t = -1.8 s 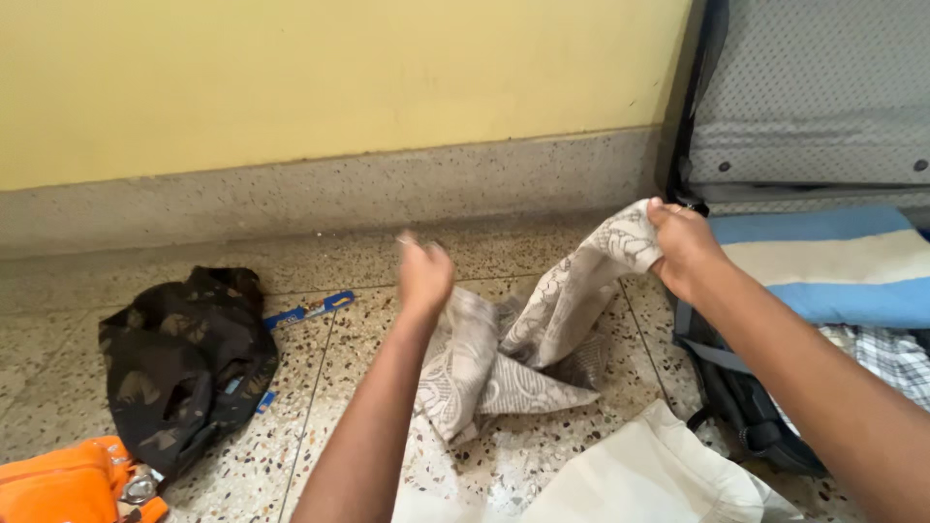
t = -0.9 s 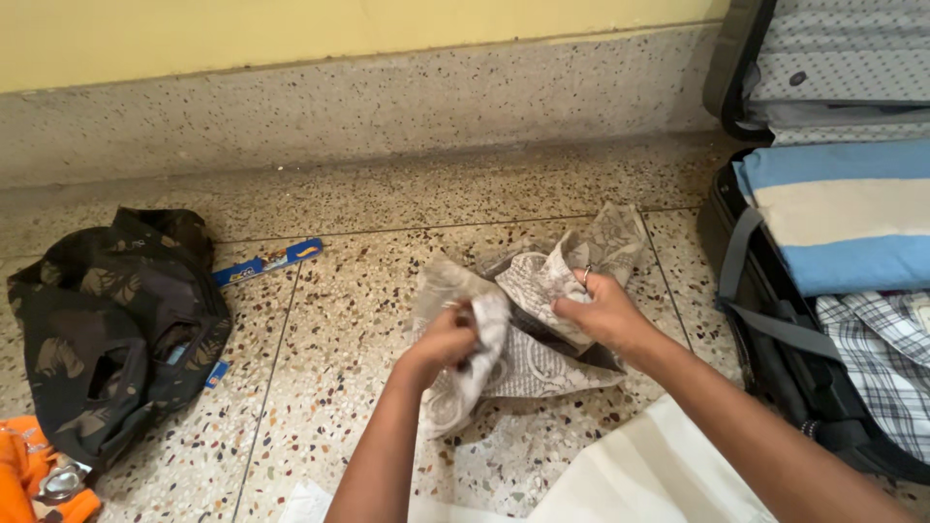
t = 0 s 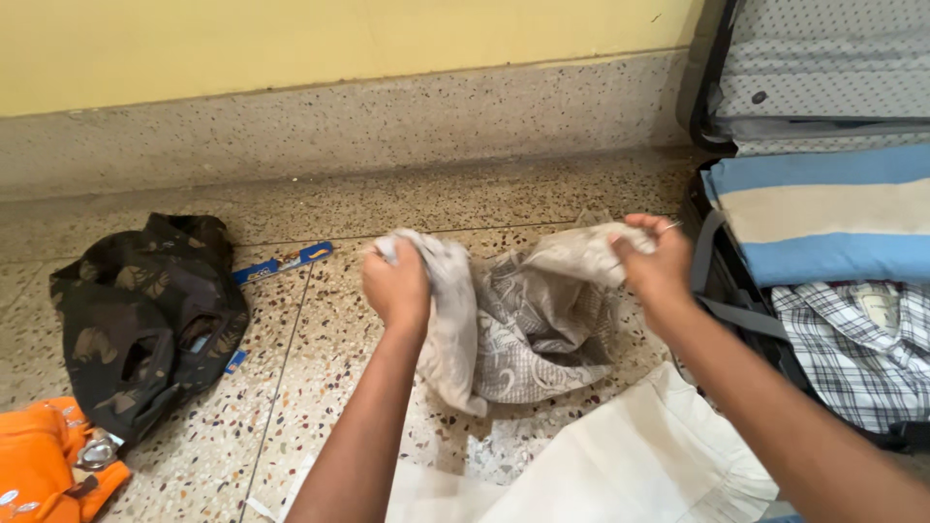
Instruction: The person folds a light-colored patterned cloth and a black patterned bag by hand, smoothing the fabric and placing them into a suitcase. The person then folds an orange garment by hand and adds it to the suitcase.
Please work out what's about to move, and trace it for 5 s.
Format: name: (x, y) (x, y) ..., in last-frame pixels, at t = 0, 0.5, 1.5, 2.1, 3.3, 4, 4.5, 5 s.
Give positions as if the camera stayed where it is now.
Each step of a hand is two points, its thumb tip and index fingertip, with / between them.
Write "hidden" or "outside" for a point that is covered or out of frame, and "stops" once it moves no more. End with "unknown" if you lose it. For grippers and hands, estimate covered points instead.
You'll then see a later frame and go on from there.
light grey floral patterned cloth: (516, 317) (499, 328) (521, 335) (524, 336) (527, 334) (535, 329) (526, 321) (548, 323)
left hand: (399, 234)/(395, 245) (527, 253)/(518, 228) (536, 267)/(540, 245) (544, 266)/(543, 257) (534, 302)/(519, 304) (518, 336)/(507, 316) (505, 292)/(495, 269) (531, 321)/(539, 304)
right hand: (611, 237)/(624, 218) (559, 256)/(554, 243) (546, 267)/(544, 252) (550, 280)/(541, 268) (566, 244)/(549, 253) (570, 222)/(553, 230) (585, 213)/(574, 228) (572, 195)/(555, 210)

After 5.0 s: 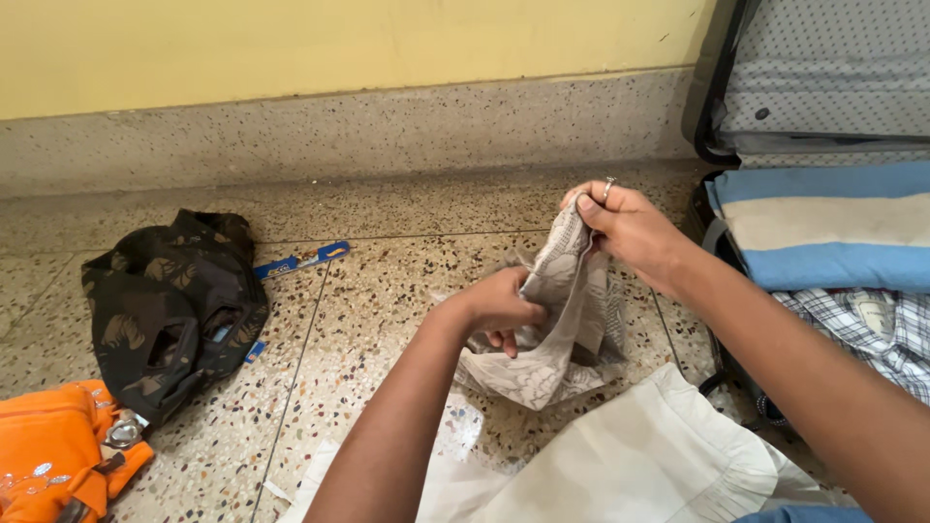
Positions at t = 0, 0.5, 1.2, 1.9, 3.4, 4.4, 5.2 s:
light grey floral patterned cloth: (555, 320) (546, 285) (558, 235) (578, 216) (463, 185) (466, 165) (484, 140)
left hand: (539, 318)/(546, 303) (476, 308)/(476, 288) (393, 293)/(381, 286) (413, 290)/(384, 278) (197, 122)/(196, 110) (181, 104)/(188, 82) (219, 48)/(219, 11)
right hand: (580, 199)/(564, 213) (631, 130)/(613, 144) (725, 13)/(704, 28) outside (651, 35)/(668, 46) (672, 43)/(673, 43) (685, 6)/(687, 9)

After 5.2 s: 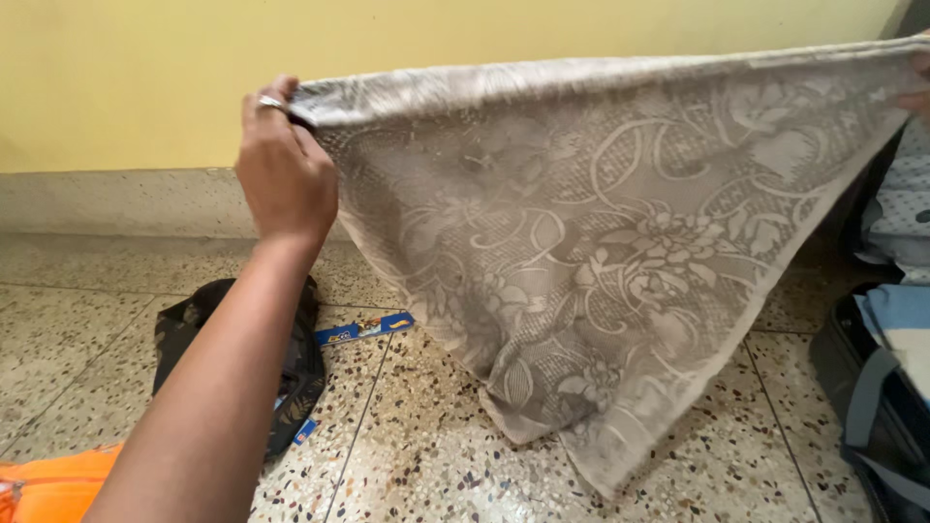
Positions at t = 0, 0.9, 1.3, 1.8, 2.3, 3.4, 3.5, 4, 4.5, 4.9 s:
light grey floral patterned cloth: (581, 232) (615, 256) (634, 253) (644, 267) (706, 312) (687, 266) (690, 266) (728, 203) (764, 265) (795, 235)
left hand: (290, 129)/(296, 90) (332, 146)/(342, 147) (302, 133)/(315, 148) (321, 157)/(323, 169) (699, 82)/(682, 115) (562, 60)/(578, 58) (545, 64)/(565, 59) (540, 32)/(556, 27) (757, 3)/(725, 4) (667, 232)/(649, 193)
right hand: (854, 79)/(854, 82) outside/(928, 93) outside outside (787, 69)/(765, 94) (881, 160)/outside (916, 101)/outside outside (758, 51)/(764, 27) outside

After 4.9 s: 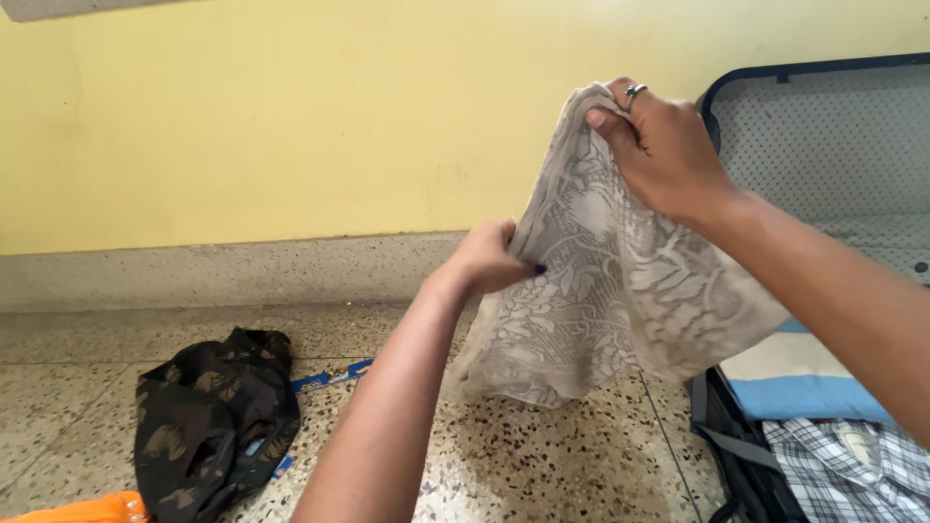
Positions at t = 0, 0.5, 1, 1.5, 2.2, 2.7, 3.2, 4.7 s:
light grey floral patterned cloth: (603, 269) (607, 274) (604, 268) (499, 307) (554, 385) (553, 385) (551, 390) (515, 394)
left hand: (541, 272)/(532, 248) (541, 303)/(530, 285) (493, 306)/(494, 296) (386, 264)/(380, 263) (478, 333)/(462, 341) (532, 403)/(524, 381) (420, 398)/(398, 419) (449, 424)/(430, 393)
right hand: (589, 112)/(611, 120) (595, 115)/(615, 115) (629, 86)/(654, 98) (652, 171)/(673, 188) (653, 297)/(675, 304) (616, 404)/(630, 372) (542, 421)/(552, 384) (491, 436)/(511, 397)

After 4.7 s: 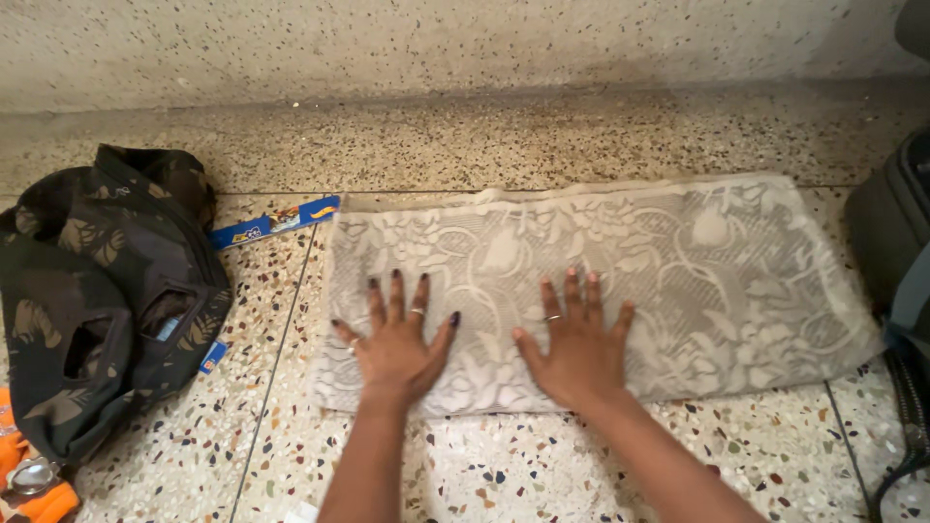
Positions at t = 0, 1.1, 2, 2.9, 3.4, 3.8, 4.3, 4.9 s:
left hand: (454, 319)/(424, 272) (504, 320)/(480, 277) (570, 309)/(543, 264) (572, 311)/(545, 269) (571, 311)/(543, 267) (573, 311)/(545, 266) (569, 307)/(545, 267) (537, 284)/(524, 232)
right hand: (516, 334)/(547, 276) (702, 315)/(726, 271) (650, 290)/(683, 234) (563, 274)/(570, 230) (649, 269)/(671, 266) (681, 313)/(704, 264) (568, 290)/(578, 250) (565, 290)/(582, 250)

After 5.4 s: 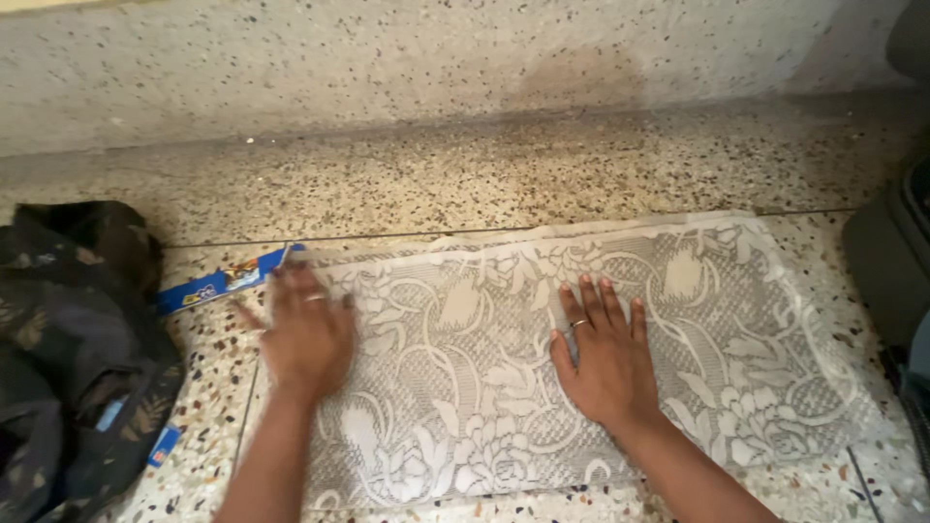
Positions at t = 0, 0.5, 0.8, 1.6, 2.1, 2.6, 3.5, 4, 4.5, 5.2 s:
left hand: (346, 296)/(310, 267) (342, 341)/(297, 308) (482, 340)/(451, 319) (545, 360)/(496, 316) (543, 371)/(520, 310) (550, 363)/(520, 314) (550, 364)/(521, 314) (552, 362)/(522, 313) (550, 363)/(520, 315) (535, 393)/(508, 336)
right hand: (557, 336)/(570, 287) (556, 335)/(569, 283) (553, 333)/(566, 282) (702, 372)/(715, 317) (697, 349)/(725, 296) (613, 288)/(625, 243) (656, 313)/(692, 257) (684, 342)/(708, 288) (685, 341)/(706, 286) (679, 330)/(699, 273)

